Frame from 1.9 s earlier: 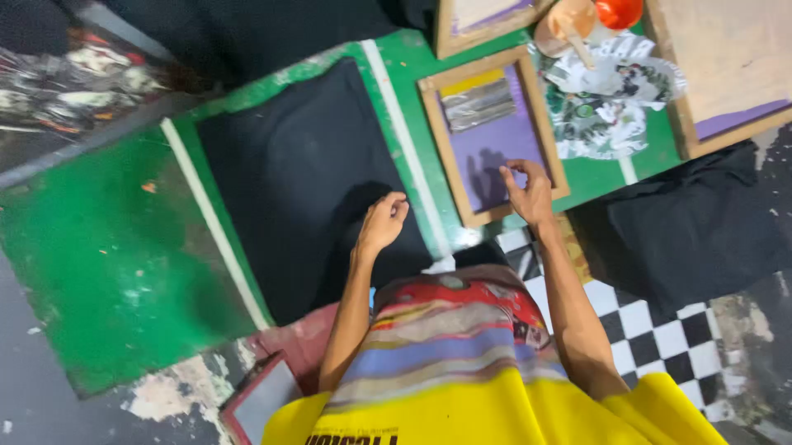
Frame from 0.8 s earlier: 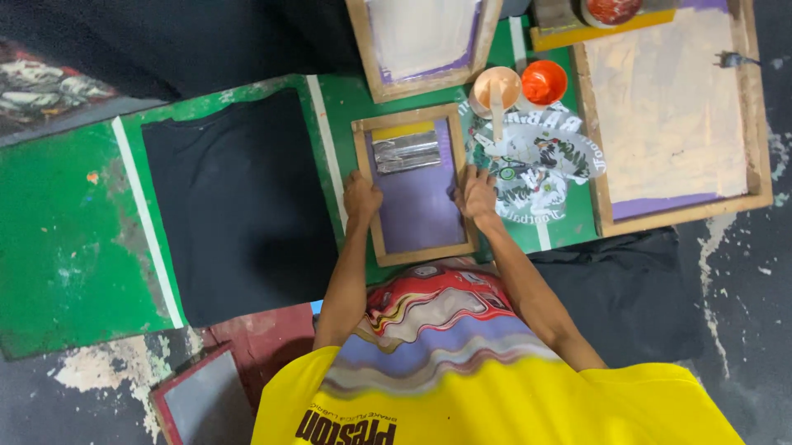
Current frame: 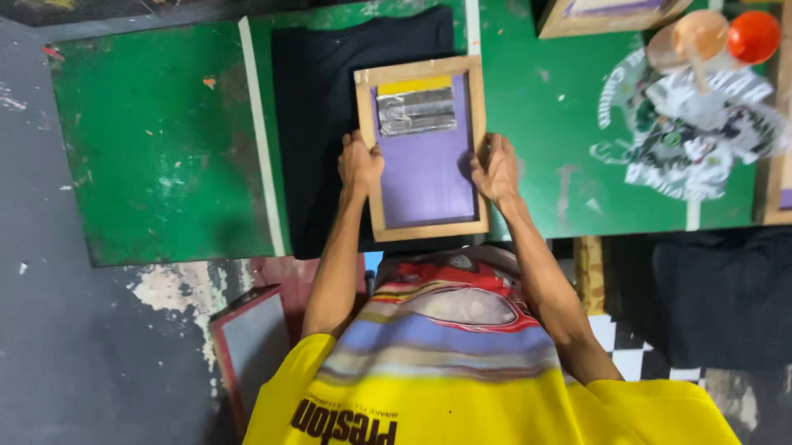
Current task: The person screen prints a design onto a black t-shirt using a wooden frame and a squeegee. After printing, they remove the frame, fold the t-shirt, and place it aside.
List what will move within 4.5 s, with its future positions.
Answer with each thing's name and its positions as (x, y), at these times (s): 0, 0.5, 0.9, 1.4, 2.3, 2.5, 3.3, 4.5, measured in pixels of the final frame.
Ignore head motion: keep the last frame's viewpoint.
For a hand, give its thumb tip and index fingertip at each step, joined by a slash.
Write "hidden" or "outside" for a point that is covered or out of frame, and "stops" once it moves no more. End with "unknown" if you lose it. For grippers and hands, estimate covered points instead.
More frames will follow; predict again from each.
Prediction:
small wooden screen frame with purple mesh: (423, 148) (347, 127) (347, 123) (343, 120) (337, 120) (331, 127) stops
metal squeegee with yellow blade: (416, 106) (327, 81) (331, 81) (335, 85) (335, 85) (335, 85) (320, 90) (321, 73)
left hand: (374, 148)/(362, 138) (306, 132)/(294, 121) (304, 129)/(294, 118) (302, 127)/(289, 113) (309, 140)/(277, 97) (322, 114)/(333, 79) (327, 109)/(334, 75) (325, 84)/(331, 65)
right hand: (474, 159)/(486, 139) (392, 135)/(406, 118) (390, 132)/(403, 119) (389, 131)/(403, 116) (382, 124)/(399, 109) (375, 121)/(386, 97) (377, 133)/(382, 113) (379, 137)/(387, 116)

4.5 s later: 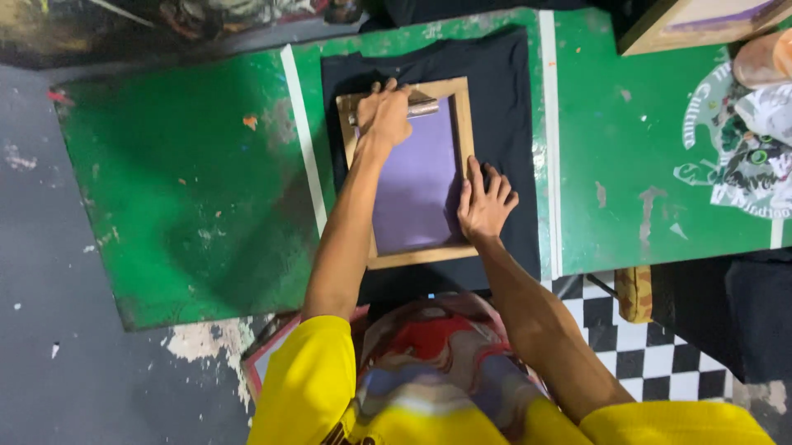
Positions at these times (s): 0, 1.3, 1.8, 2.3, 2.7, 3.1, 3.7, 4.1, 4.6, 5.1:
metal squeegee with yellow blade: (396, 108) (395, 127) (410, 241) (399, 146) (398, 155) (410, 249) (394, 124) (412, 245) (394, 132) (407, 211)
left hand: (400, 120)/(407, 99) (403, 143)/(409, 113) (414, 253)/(421, 230) (408, 161)/(415, 139) (404, 172)/(410, 140) (417, 260)/(422, 236) (400, 136)/(405, 108) (414, 255)/(422, 228) (405, 148)/(407, 114) (413, 205)/(418, 182)

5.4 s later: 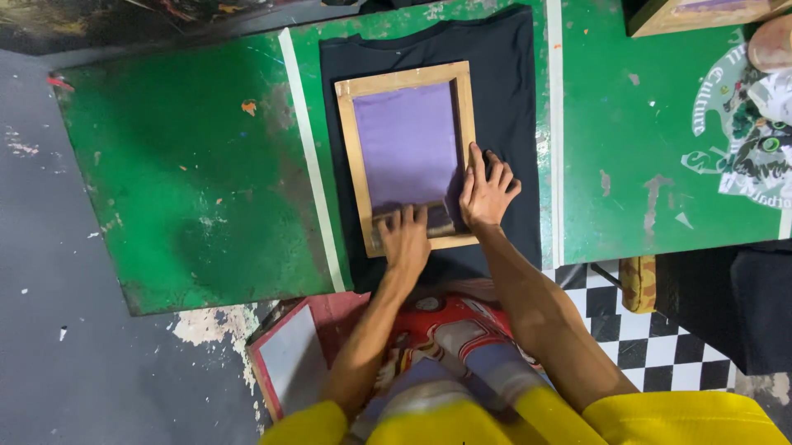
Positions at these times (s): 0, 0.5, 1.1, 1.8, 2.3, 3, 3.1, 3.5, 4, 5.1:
small wooden screen frame with purple mesh: (410, 159) (410, 159) (410, 159) (410, 159) (410, 159) (410, 159) (418, 169) (419, 179) (424, 194) (423, 194)
metal squeegee with yellow blade: (413, 224) (398, 119) (414, 226) (410, 120) (415, 126) stops
left hand: (420, 229)/(423, 206) (404, 126)/(410, 97) (422, 241)/(422, 215) (417, 136)/(422, 97) (408, 194)/(403, 155) (395, 249)/(387, 235) (391, 251)/(385, 235) (390, 262)/(383, 246) (388, 269)/(384, 248) (392, 273)/(387, 250)
right hand: (470, 171)/(472, 145) (471, 173)/(474, 147) (471, 171)/(474, 145) (469, 172)/(473, 146) (463, 174)/(466, 149) (457, 261)/(465, 222) (461, 254)/(463, 226) (465, 260)/(467, 242) (471, 275)/(479, 255) (469, 266)/(474, 248)

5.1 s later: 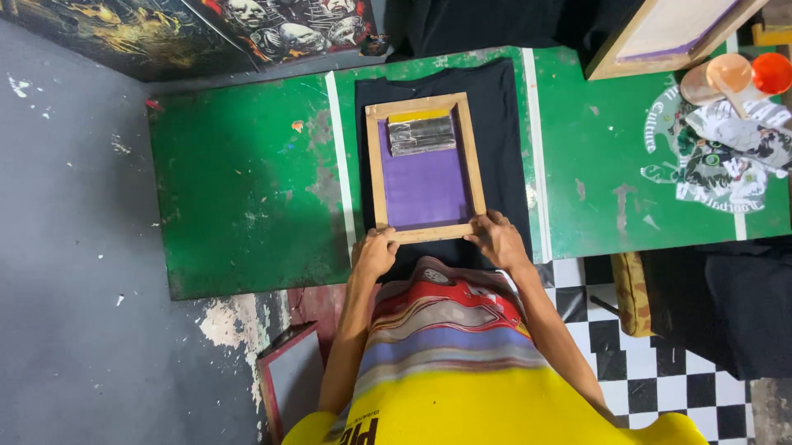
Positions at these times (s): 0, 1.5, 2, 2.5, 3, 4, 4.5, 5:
small wooden screen frame with purple mesh: (424, 169) (406, 141) stops
metal squeegee with yellow blade: (421, 132) (405, 121) (405, 116) (415, 192) (410, 165) (415, 213) (400, 117) (415, 223)
left hand: (398, 244)/(393, 227) (402, 145)/(409, 103) (404, 120)/(405, 99) (416, 179)/(414, 167) (411, 170)/(414, 166) (416, 208)/(414, 199) (400, 124)/(402, 107) (417, 221)/(415, 200)
right hand: (467, 238)/(470, 223) (451, 150)/(452, 134) (452, 154)/(453, 137) (458, 160)/(455, 136) (451, 154)/(455, 137) stops

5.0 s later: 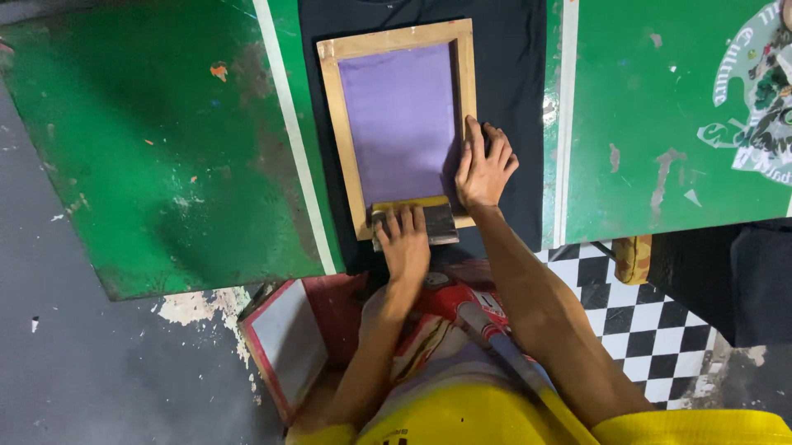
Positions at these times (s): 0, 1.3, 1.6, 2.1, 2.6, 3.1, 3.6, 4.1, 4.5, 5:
metal squeegee with yellow blade: (415, 225) (413, 218) (408, 172) (401, 141) (410, 215) (395, 93) (393, 99) (402, 97) stops
left hand: (417, 230)/(415, 205) (415, 220)/(415, 202) (417, 184)/(410, 169) (401, 142)/(404, 117) (415, 223)/(413, 202) (389, 116)/(395, 71) (396, 156)/(397, 81) (405, 227)/(387, 202) (391, 230)/(386, 212) (380, 235)/(386, 222)
right hand: (468, 145)/(470, 117) (468, 147)/(472, 119) (470, 147)/(472, 120) (470, 145)/(472, 117) (469, 145)/(473, 118) (472, 146)/(474, 121) (467, 149)/(469, 123) (463, 151)/(467, 125) (457, 226)/(466, 189) (463, 236)/(465, 218)

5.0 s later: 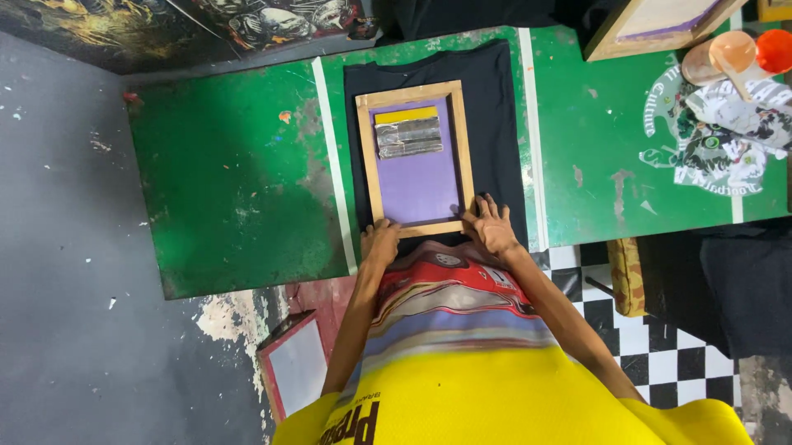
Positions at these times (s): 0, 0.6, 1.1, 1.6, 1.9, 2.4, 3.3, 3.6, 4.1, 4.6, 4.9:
small wooden screen frame with purple mesh: (416, 161) (421, 161) (422, 160) (422, 159) (421, 157) (416, 154) (407, 139) stops
metal squeegee with yellow blade: (408, 132) (408, 132) (408, 132) (408, 132) (408, 132) (408, 132) (408, 132) (404, 123) (409, 99) (408, 111) (408, 123)
left hand: (392, 241)/(397, 230) (400, 242)/(395, 227) (401, 238)/(397, 222) (397, 234)/(398, 217) (396, 236)/(398, 218) (402, 237)/(398, 225) (396, 156)/(405, 110) (406, 155)/(409, 107) (406, 106)/(416, 85) (406, 123)/(419, 96) (409, 135)/(417, 107)
right hand: (463, 232)/(464, 219) (466, 235)/(468, 219) (468, 232)/(471, 214) (468, 229)/(470, 211) (468, 230)/(471, 211) (463, 230)/(462, 214) (466, 162)/(475, 163) (460, 162)/(464, 140) (458, 164)/(462, 145) (461, 160)/(461, 142) (461, 152)/(457, 143)

